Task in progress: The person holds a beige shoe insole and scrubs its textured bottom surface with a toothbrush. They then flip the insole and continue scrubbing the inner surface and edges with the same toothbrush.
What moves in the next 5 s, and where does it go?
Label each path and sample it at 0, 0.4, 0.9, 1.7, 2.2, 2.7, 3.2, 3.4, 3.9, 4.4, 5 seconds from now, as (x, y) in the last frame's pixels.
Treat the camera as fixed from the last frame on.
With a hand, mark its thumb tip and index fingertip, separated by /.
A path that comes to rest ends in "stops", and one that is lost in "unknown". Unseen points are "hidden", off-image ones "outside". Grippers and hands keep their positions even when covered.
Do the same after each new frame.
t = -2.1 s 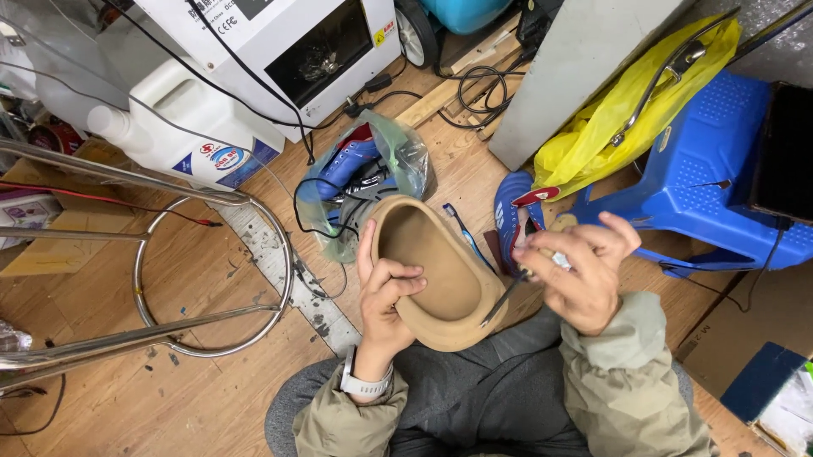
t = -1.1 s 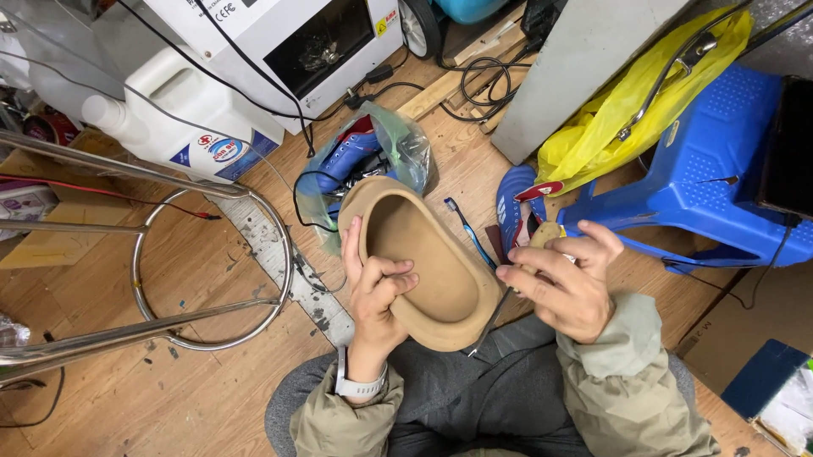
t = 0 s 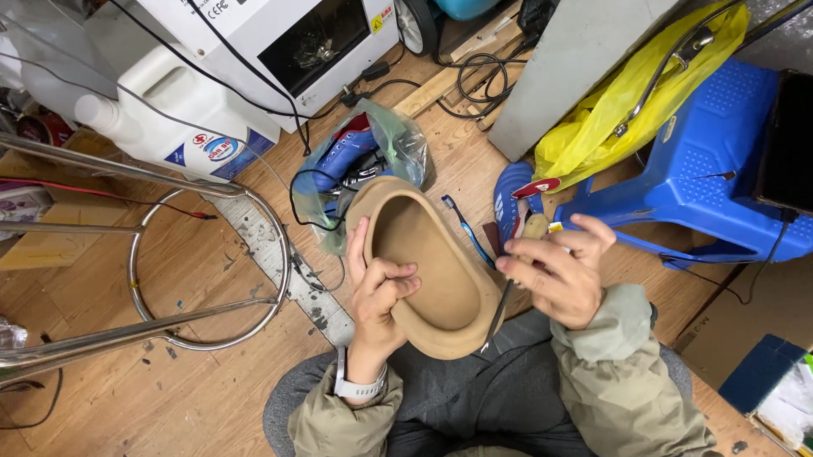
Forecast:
beige slipper: (422, 267) (424, 267) (431, 274) (426, 286) (419, 298) (409, 307) (418, 278) (421, 269) (395, 263) (377, 256) (400, 251)
wooden-handled awl: (514, 273) (516, 275) (518, 264) (507, 235) (501, 267) (526, 234) (430, 325) (428, 318) (444, 289) (499, 204) (436, 228)
left hand: (423, 279)/(418, 283) (422, 278)/(418, 282) (429, 289)/(420, 289) (416, 294)/(408, 293) (392, 303)/(391, 304) (367, 319)/(379, 315) (417, 289)/(404, 284) (420, 284)/(403, 279) (402, 277)/(389, 282) (387, 269)/(376, 276) (410, 263)/(400, 266)
right hand: (514, 276)/(494, 264) (519, 278)/(502, 256) (522, 263)/(497, 249) (514, 239)/(501, 218) (507, 268)/(487, 247) (547, 218)/(522, 212) (499, 287)/(480, 264) (504, 288)/(484, 261) (499, 279)/(481, 261) (516, 208)/(514, 195) (475, 222)/(475, 220)

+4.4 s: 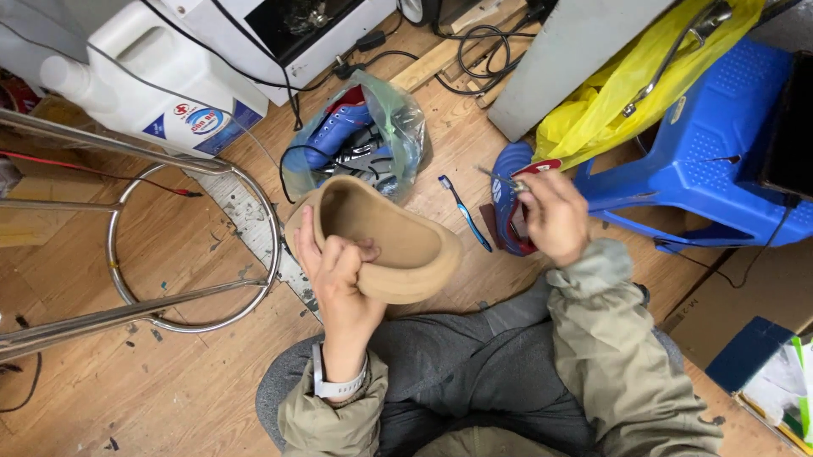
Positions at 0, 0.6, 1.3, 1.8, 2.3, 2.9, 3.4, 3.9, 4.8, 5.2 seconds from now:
beige slipper: (377, 239) (402, 234) (401, 259) (396, 246) (382, 245) (391, 242) (401, 247) (449, 255) (412, 256) (402, 241)
wooden-handled awl: (516, 185) (447, 237) stops
folded brown sandpaper: (489, 222) (485, 219) (481, 215) (465, 296) (488, 256) (455, 303) (489, 265) (487, 233) (450, 320) (452, 311)
left hand: (388, 252)/(377, 260) (413, 247)/(403, 250) (411, 273)/(401, 281) (393, 273)/(407, 264) (396, 258)/(400, 270) (409, 256)/(407, 267) (411, 263)/(408, 275) (448, 269)/(435, 270) (368, 310)/(414, 307) (351, 288)/(397, 289)
right hand: (519, 190)/(517, 177) (471, 205)/(471, 202) (479, 212)/(474, 206) (482, 292)/(460, 284) (508, 257)/(491, 250) (470, 298)/(450, 300) (511, 251)/(480, 257) (495, 228)/(482, 233) (458, 318)/(450, 324) (471, 304)/(449, 305)

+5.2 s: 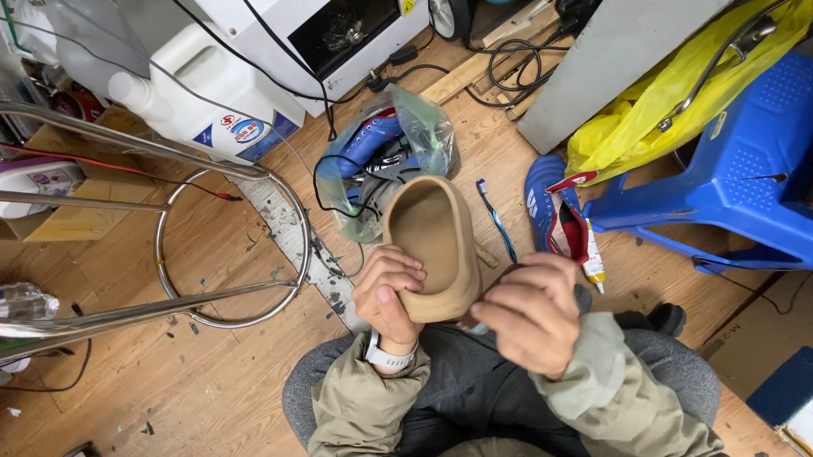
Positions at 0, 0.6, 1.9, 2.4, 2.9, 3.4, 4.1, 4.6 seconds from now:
beige slipper: (429, 248) (449, 268) (438, 262) (427, 253) (403, 244) (403, 244) (414, 250) (430, 259)
folded brown sandpaper: (475, 320) (489, 289) (484, 269) (487, 284) (465, 308) (474, 303) (470, 319) (472, 312)
left hand: (379, 290)/(422, 294) (360, 298)/(400, 310) (377, 298)/(413, 307) (392, 299)/(421, 301) (405, 295)/(424, 296) (407, 302)/(424, 303) (391, 304)/(419, 302) (371, 301)/(404, 309)
right hand: (495, 313)/(472, 313) (505, 289)/(486, 282) (502, 255)/(476, 265) (506, 285)/(484, 279) (485, 310)/(465, 301) (490, 305)/(469, 294) (483, 324)/(457, 324) (481, 324)/(458, 323)

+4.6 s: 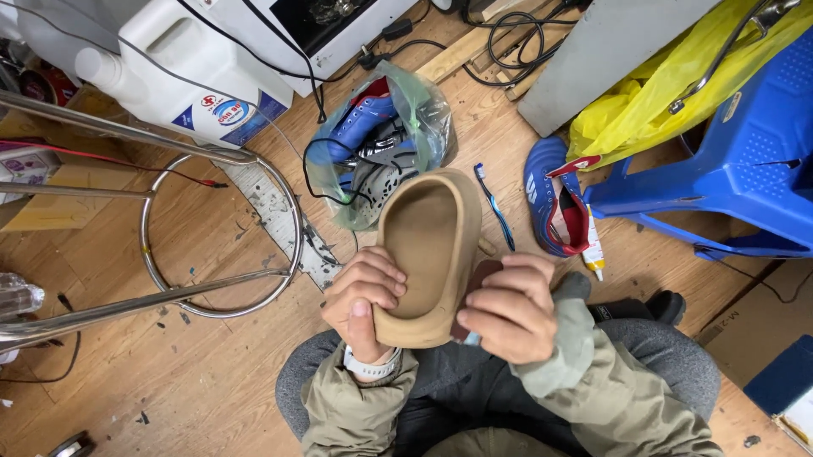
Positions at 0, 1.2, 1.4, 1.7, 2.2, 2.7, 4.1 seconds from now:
beige slipper: (426, 256) (410, 259) (407, 259) (411, 266) (401, 261) (416, 262) (434, 254)
folded brown sandpaper: (470, 311) (463, 338) (445, 339) (460, 275) (456, 310) (455, 326) (485, 235)
left hand: (362, 303)/(398, 309) (348, 312)/(389, 308) (350, 315)/(388, 310) (335, 320)/(375, 320) (327, 314)/(368, 314) (344, 316)/(383, 315) (380, 306)/(417, 304)
right hand: (480, 325)/(455, 322) (447, 353)/(477, 326) (441, 346)/(436, 343) (470, 279)/(461, 277) (461, 317)/(456, 304) (460, 332)/(450, 319) (503, 241)/(493, 231)

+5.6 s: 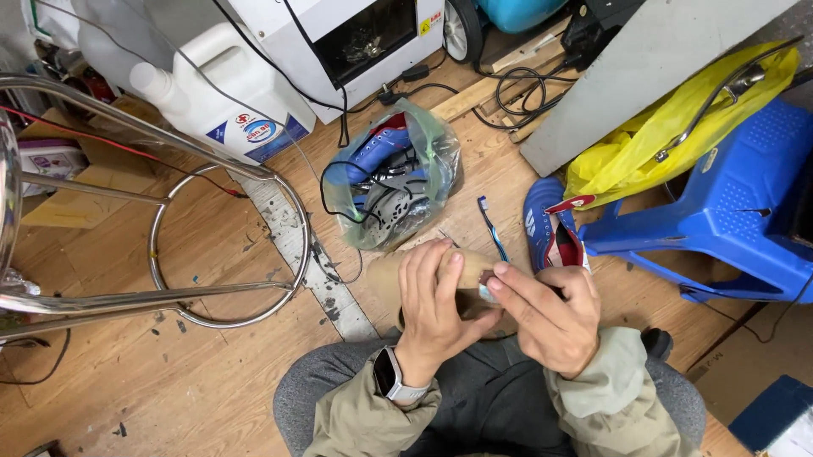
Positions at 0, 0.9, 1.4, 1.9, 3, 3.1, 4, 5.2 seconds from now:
beige slipper: (419, 277) (436, 263) (485, 273) (482, 287) (478, 274) (475, 275) (462, 295) (468, 319)
folded brown sandpaper: (489, 286) (480, 269) (512, 231) (499, 273) (482, 295) (496, 282) (496, 252) (494, 261)
left hand: (494, 292)/(456, 259) (470, 272)/(395, 235) (477, 269)/(449, 250) (478, 281)/(452, 264) (470, 292)/(457, 277) (471, 293)/(457, 278) (437, 316)/(406, 298) (444, 252)/(445, 219)
right hand: (521, 302)/(491, 281) (499, 280)/(475, 268) (517, 243)/(505, 226) (517, 284)/(487, 270) (516, 308)/(480, 290) (515, 282)/(495, 275) (506, 266)/(498, 244) (515, 255)/(481, 264)

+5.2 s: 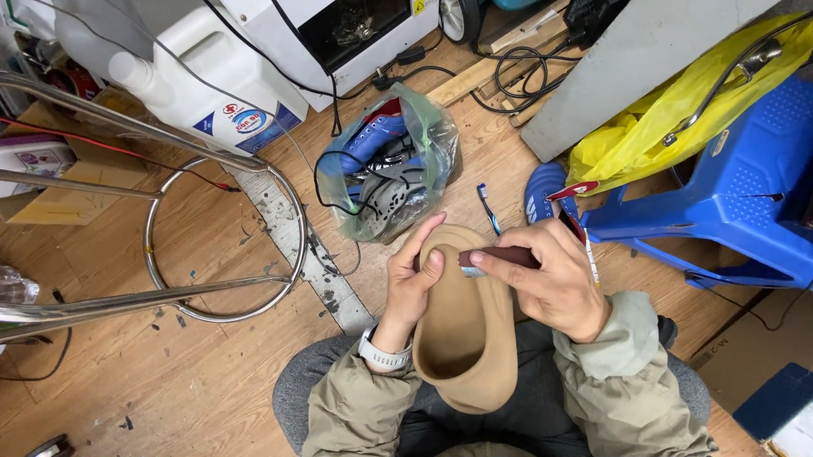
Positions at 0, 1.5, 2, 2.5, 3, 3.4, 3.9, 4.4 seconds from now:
beige slipper: (464, 317) (435, 308) (428, 295) (461, 302) (461, 302) (463, 302) (468, 270) (460, 275)
folded brown sandpaper: (489, 259) (478, 280) (478, 289) (474, 256) (481, 259) (482, 257) (467, 288) (481, 275)
left hand: (438, 248)/(439, 213) (419, 257)/(397, 222) (401, 251)/(376, 219) (444, 263)/(419, 234) (447, 265)/(427, 236) (453, 267)/(439, 239) (450, 279)/(446, 261) (454, 289)/(435, 272)
right hand: (511, 252)/(475, 262) (508, 274)/(472, 287) (497, 279)/(472, 296) (499, 275)/(473, 256) (488, 250)/(502, 282) (506, 267)/(481, 258) (487, 290)/(462, 282) (487, 280)/(481, 266)

